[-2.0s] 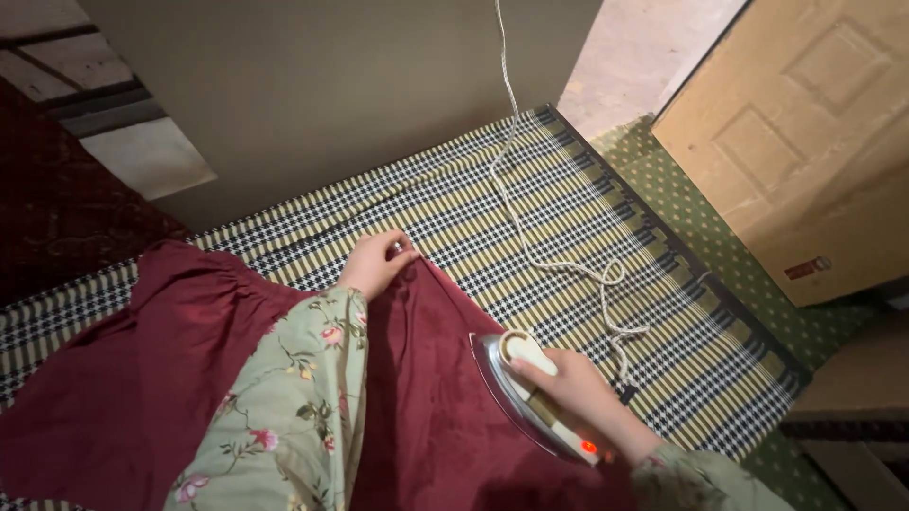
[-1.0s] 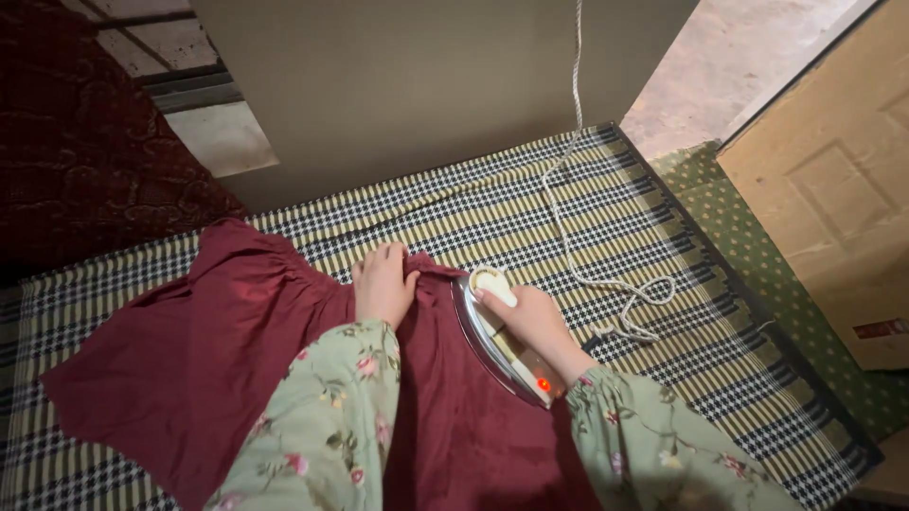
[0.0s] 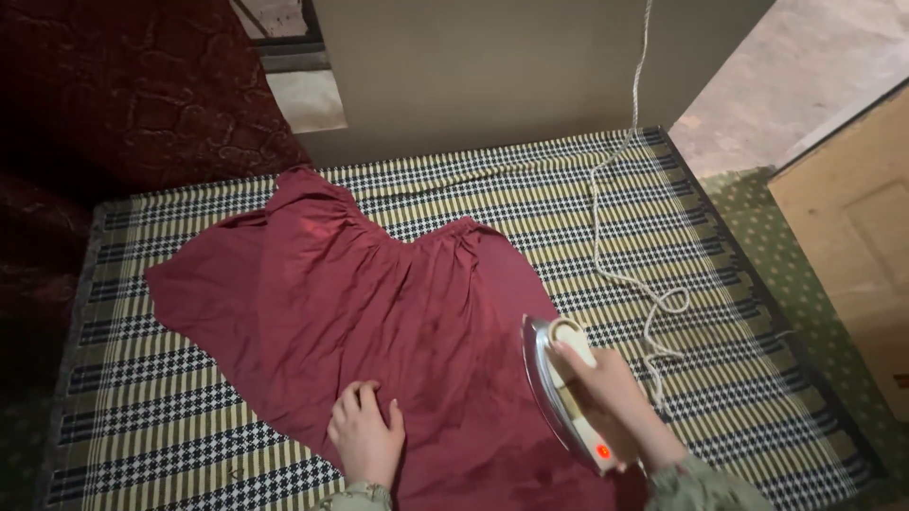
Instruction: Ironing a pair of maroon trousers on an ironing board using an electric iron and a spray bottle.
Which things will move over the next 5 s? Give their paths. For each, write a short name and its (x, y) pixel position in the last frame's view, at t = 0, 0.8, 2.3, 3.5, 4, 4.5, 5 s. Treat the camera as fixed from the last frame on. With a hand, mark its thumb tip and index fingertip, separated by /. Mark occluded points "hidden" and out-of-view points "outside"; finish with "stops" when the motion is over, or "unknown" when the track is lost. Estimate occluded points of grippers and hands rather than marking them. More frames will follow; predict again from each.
maroon trousers: (384, 326) (382, 326) (411, 350) (382, 351) (376, 351) (376, 351) (386, 344)
white electric iron: (572, 395) (525, 339) (534, 479) (437, 457) (493, 486) (431, 470) (481, 495)
left hand: (392, 403)/(374, 385) (373, 444)/(362, 452) (396, 495)/(399, 503) (383, 486)/(378, 489) (251, 469)/(255, 462) (306, 409)/(313, 408) (305, 401)/(293, 403)
right hand: (561, 347)/(564, 368) (502, 301)/(510, 319) (502, 490)/(507, 462) (389, 453)/(420, 444) (461, 504)/(496, 474) (383, 460)/(408, 452) (450, 503)/(479, 489)

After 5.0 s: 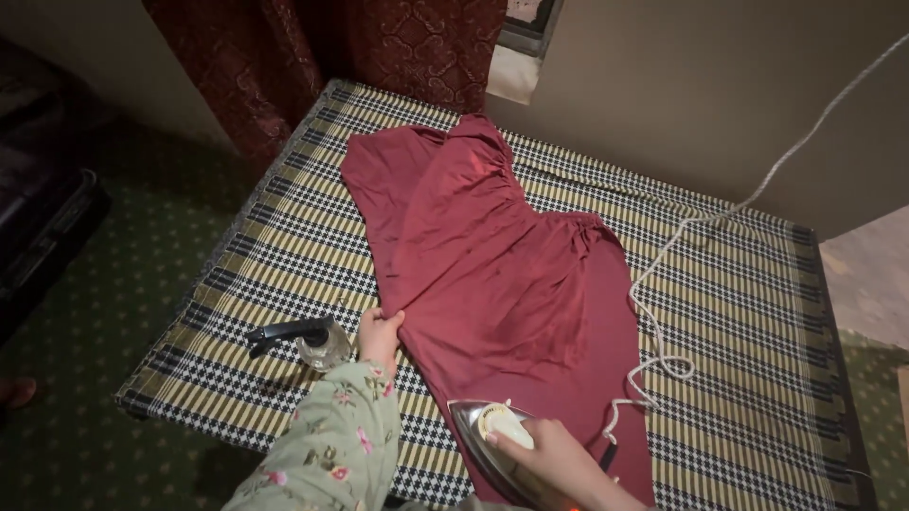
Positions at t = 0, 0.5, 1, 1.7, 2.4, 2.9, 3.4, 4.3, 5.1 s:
white electric iron: (518, 451) (475, 388) (530, 451) (639, 419) (560, 372) (563, 424) (583, 432) (557, 427) (636, 368)
left hand: (402, 313)/(392, 311) (389, 312)/(384, 304) (428, 307)/(406, 304) (432, 292)/(428, 296) (457, 293)/(433, 302) (444, 285)/(441, 283) (449, 284)/(435, 262) (442, 285)/(425, 280) (428, 250)/(382, 236)
right hand: (493, 438)/(516, 449) (445, 355)/(461, 365) (511, 469)/(537, 461) (643, 366)/(632, 396) (534, 357)/(552, 356) (540, 436)/(554, 429) (556, 437)/(578, 424) (530, 416)/(549, 409) (639, 317)/(644, 345)

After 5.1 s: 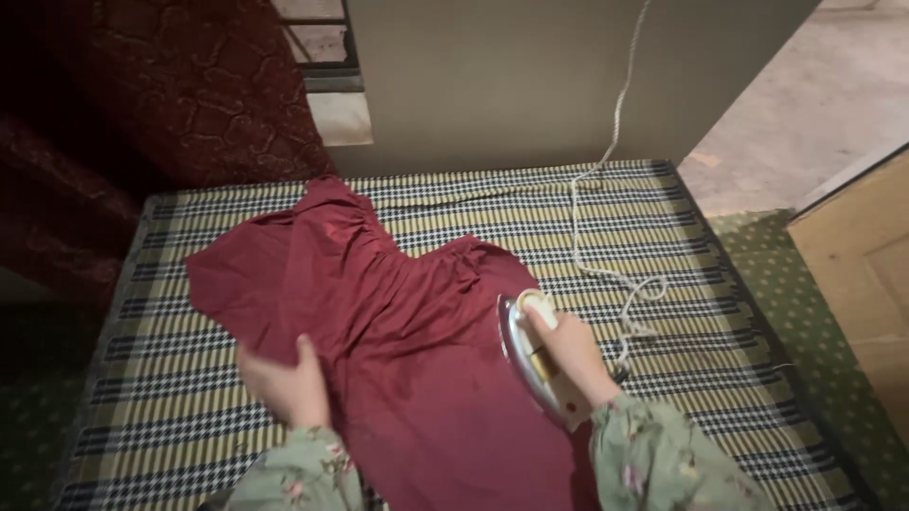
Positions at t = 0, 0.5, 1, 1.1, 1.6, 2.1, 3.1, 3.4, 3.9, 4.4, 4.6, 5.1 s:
maroon trousers: (398, 334) (388, 288) (352, 278) (347, 276) (346, 293) (424, 316) (396, 321) (389, 314) (373, 315) (356, 339) (374, 336) (375, 334)
white electric iron: (547, 358) (541, 413) (495, 335) (489, 316) (494, 351) (501, 413) (475, 355) (473, 403) (426, 327) (425, 306) (449, 346) (452, 400)
left hand: (302, 338)/(243, 347) (491, 283)/(472, 235) (454, 262)/(448, 245) (438, 252)/(431, 239) (444, 263)/(413, 250) (437, 242)/(434, 230) (419, 259)/(398, 236) (392, 260)/(382, 235) (362, 243)/(358, 225) (341, 400)/(277, 404) (318, 406)/(306, 400) (327, 397)/(309, 395)
right hand: (529, 311)/(546, 331) (526, 404)/(542, 393) (477, 305)/(494, 308) (472, 285)/(489, 291) (474, 323)/(487, 328) (485, 414)/(494, 393) (455, 331)/(468, 340) (463, 414)/(465, 397) (399, 305)/(409, 309) (394, 275)/(404, 280) (421, 322)/(430, 331) (421, 379)/(435, 376)

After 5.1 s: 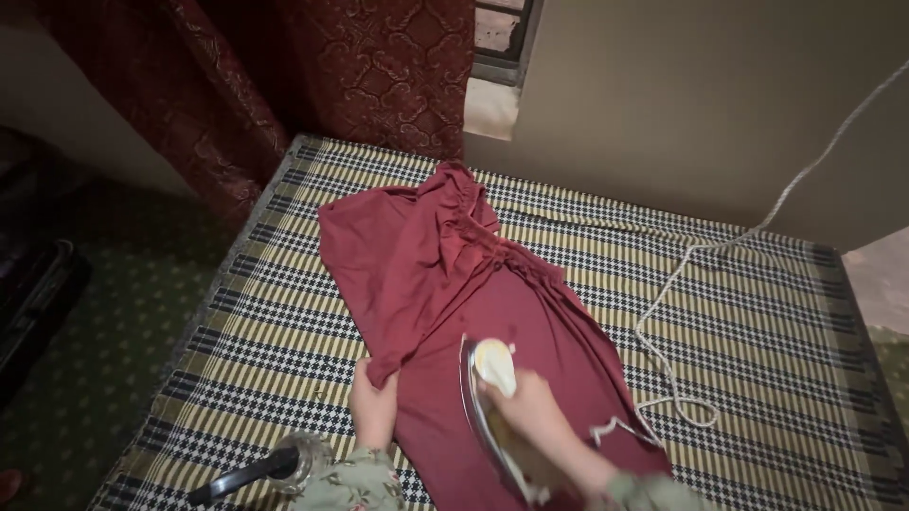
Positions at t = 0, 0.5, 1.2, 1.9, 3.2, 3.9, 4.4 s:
maroon trousers: (454, 326) (436, 328) (443, 308) (467, 315) (479, 345) (497, 357) (506, 350)
white electric iron: (508, 419) (481, 361) (471, 405) (528, 352) outside outside outside
left hand: (396, 367)/(381, 358) (389, 371)/(371, 364) (398, 369)/(382, 360) (411, 367)/(390, 351) (415, 389)/(399, 401) (430, 414)/(426, 403) (454, 406)/(456, 401)
right hand: (485, 386)/(498, 389) (465, 337)/(475, 342) (449, 369)/(463, 380) (530, 339)/(550, 344) (577, 500)/(594, 490) (787, 485)/(839, 473) outside

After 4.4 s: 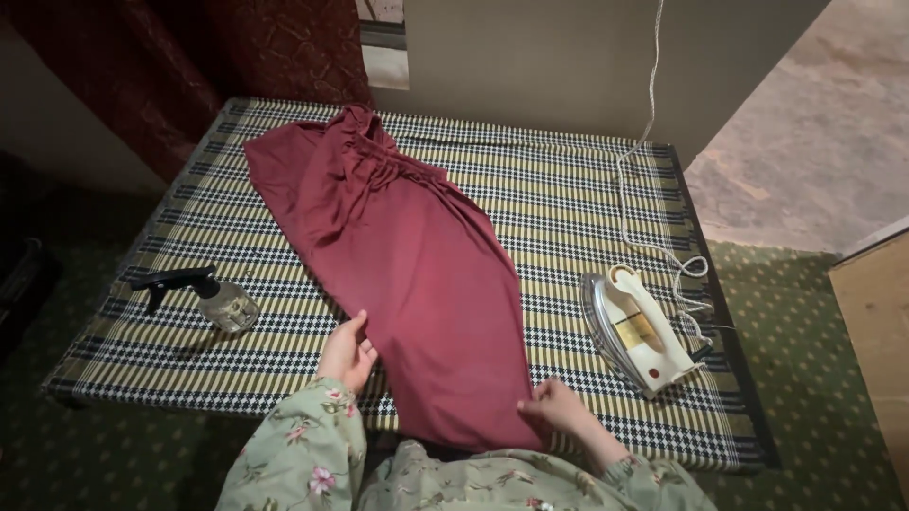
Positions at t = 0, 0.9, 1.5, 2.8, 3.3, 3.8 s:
maroon trousers: (405, 270) (394, 309) (400, 289) (483, 141) (472, 261) (449, 189)
left hand: (360, 316)/(363, 315) (430, 273)/(426, 267) (384, 245)/(370, 239) (320, 44)/(330, 44) (299, 85)/(302, 84) (286, 110)/(273, 98)
right hand: (523, 401)/(541, 396) (488, 353)/(486, 339) (503, 427)/(513, 417) (665, 424)/(679, 403) (710, 396)/(717, 388) (713, 439)/(720, 433)

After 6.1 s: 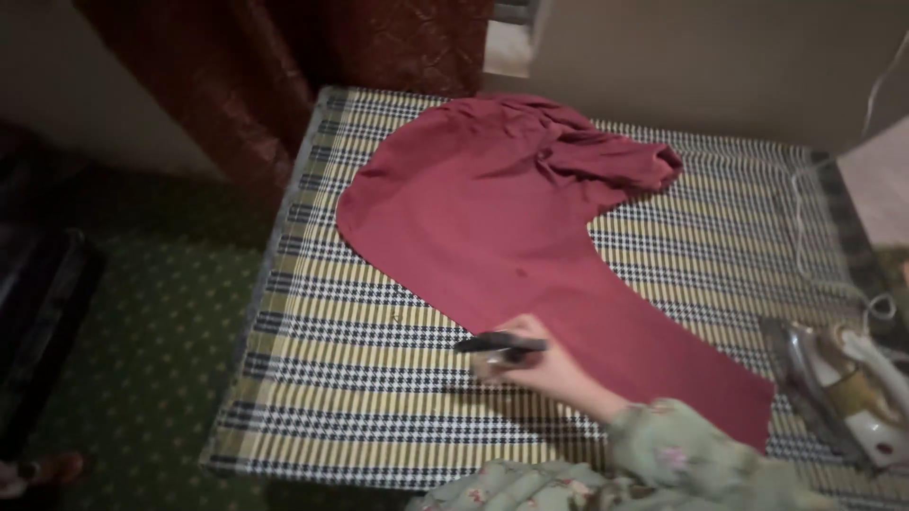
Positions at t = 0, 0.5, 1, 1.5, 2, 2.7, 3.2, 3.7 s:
clear spray bottle with black trigger: (500, 358) (646, 376) (690, 404) (776, 439) (704, 418) (664, 392) (663, 390) (654, 400)
right hand: (497, 373)/(502, 335) (634, 389)/(650, 360) (684, 418)/(698, 391) (747, 426)/(744, 403) (691, 405)/(678, 385) (651, 378)/(647, 359) (647, 377)/(650, 364) (642, 375)/(638, 366)

